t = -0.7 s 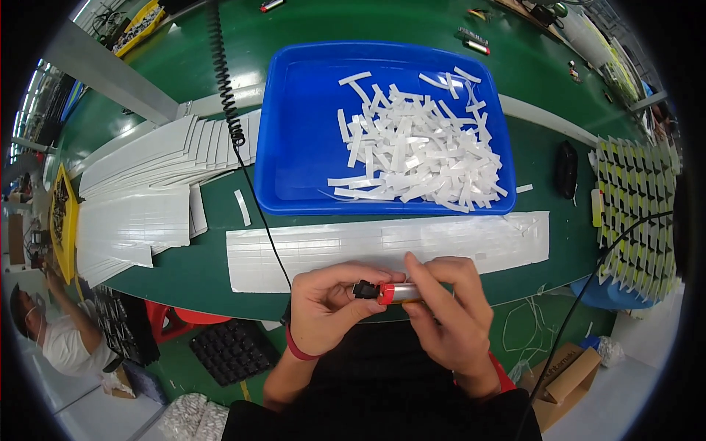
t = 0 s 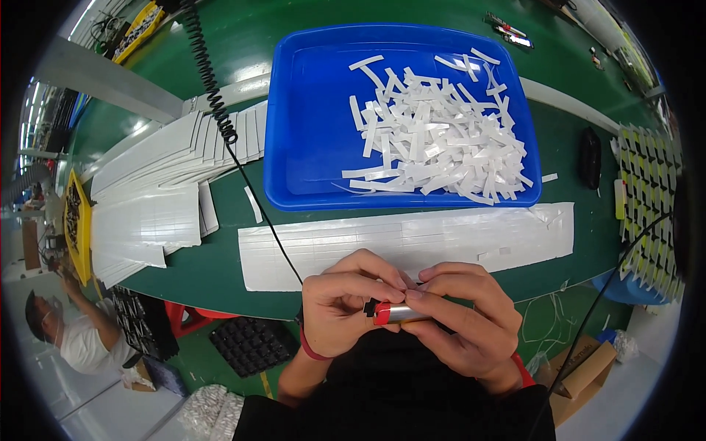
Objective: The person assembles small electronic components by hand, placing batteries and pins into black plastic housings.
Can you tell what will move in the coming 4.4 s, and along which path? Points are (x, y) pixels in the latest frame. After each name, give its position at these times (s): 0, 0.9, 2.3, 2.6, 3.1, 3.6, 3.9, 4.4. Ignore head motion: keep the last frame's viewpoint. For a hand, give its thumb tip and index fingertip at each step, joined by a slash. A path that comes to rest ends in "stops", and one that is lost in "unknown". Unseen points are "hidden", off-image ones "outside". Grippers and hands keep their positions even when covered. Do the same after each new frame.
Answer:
silver red-capped battery with black board: (395, 312) (443, 295) (568, 52) stops
silver red-capped battery with black board: (515, 37) (515, 37) (567, 43) (567, 101) (422, 268) (416, 255) (394, 268) (381, 248)
left hand: (399, 315)/(400, 294) (383, 291)/(385, 257) (421, 262)/(431, 243) (417, 254)/(430, 237) (413, 263)/(423, 219) (414, 261)/(409, 221) (386, 286)/(395, 227) (375, 258)/(371, 206)
right hand: (405, 323)/(414, 289) (405, 294)/(415, 266) (571, 55)/(569, 50) (574, 119)/(557, 88) (437, 267)/(453, 248) (416, 290)/(413, 259) (426, 274)/(422, 251) (417, 263)/(416, 232)

